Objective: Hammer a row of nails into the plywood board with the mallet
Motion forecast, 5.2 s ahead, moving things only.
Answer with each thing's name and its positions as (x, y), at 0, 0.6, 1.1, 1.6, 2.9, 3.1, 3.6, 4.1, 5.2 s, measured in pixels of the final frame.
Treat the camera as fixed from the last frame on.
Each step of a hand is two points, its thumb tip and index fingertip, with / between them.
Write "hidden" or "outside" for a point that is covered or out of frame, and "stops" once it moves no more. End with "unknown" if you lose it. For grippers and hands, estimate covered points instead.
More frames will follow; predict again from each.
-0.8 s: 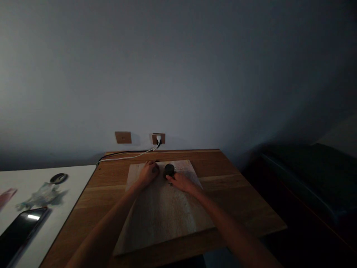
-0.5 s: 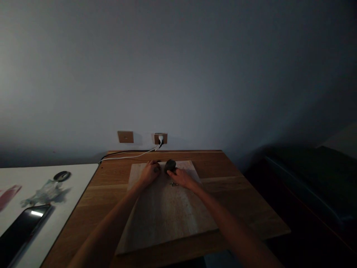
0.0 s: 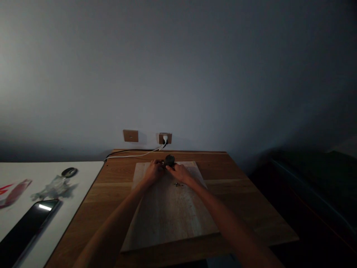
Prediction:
black-headed mallet with white handle: (169, 162) (167, 163) (178, 170) (181, 170) (181, 170) (181, 171) (181, 171) (181, 169) (162, 162)
left hand: (162, 171)/(164, 168) (161, 170)/(164, 169) (170, 185)/(174, 182) (160, 173)/(164, 171) (157, 170)/(159, 169) (157, 171)/(159, 169) (157, 171)/(159, 170) (157, 171)/(159, 170) (157, 171)/(157, 165)
right hand: (166, 167)/(171, 170) (166, 169)/(172, 170) (176, 176)/(181, 178) (179, 175)/(182, 179) (179, 176)/(182, 180) (179, 176)/(182, 181) (179, 176)/(182, 180) (178, 175)/(182, 178) (160, 169)/(165, 171)

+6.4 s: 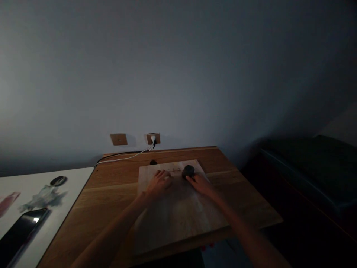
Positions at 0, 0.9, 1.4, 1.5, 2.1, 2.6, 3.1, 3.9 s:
black-headed mallet with white handle: (189, 172) (188, 173) (188, 173) (188, 172) (188, 172) (188, 172) (175, 168) (163, 166)
left hand: (171, 184)/(174, 180) (177, 187)/(181, 186) (153, 173)/(159, 172) (152, 173)/(158, 170) (155, 172)/(161, 171) (157, 174)/(160, 168) (156, 174)/(160, 167) (156, 175)/(159, 165)
right hand: (186, 177)/(190, 182) (186, 177)/(189, 182) (186, 178)/(189, 182) (186, 178)/(189, 183) (186, 177)/(189, 182) (186, 178)/(189, 183) (172, 174)/(176, 177) (160, 171)/(165, 174)

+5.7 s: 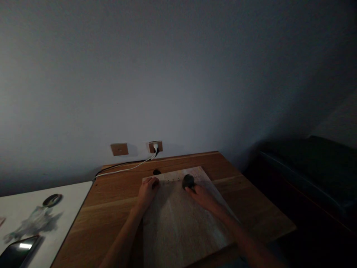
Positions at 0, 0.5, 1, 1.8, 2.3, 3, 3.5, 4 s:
black-headed mallet with white handle: (188, 182) (159, 177) (160, 177) (191, 201) (224, 181) stops
plywood board: (182, 215) (182, 215) (182, 215) (184, 213) (199, 202) (217, 189) (221, 188) (221, 188)
left hand: (156, 185)/(158, 184) (154, 185)/(155, 175) (155, 186)/(156, 175) (150, 201)/(150, 191) unknown
right hand: (186, 187)/(189, 193) (157, 183)/(164, 186) (161, 187)/(164, 187) (190, 201)/(191, 208) (197, 209)/(195, 212) (280, 230)/(265, 219) (265, 201)/(266, 194) (258, 203)/(255, 195)

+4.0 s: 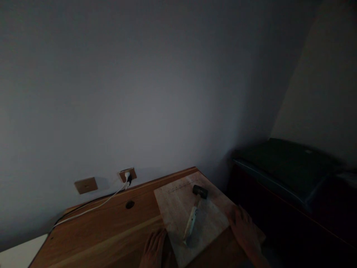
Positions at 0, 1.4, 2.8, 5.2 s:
left hand: (163, 249)/(167, 231) (163, 250)/(166, 233) (162, 249)/(166, 236) outside
right hand: (233, 218)/(230, 210) (229, 212)/(234, 207) (229, 211)/(232, 206) (190, 234)/(172, 230)

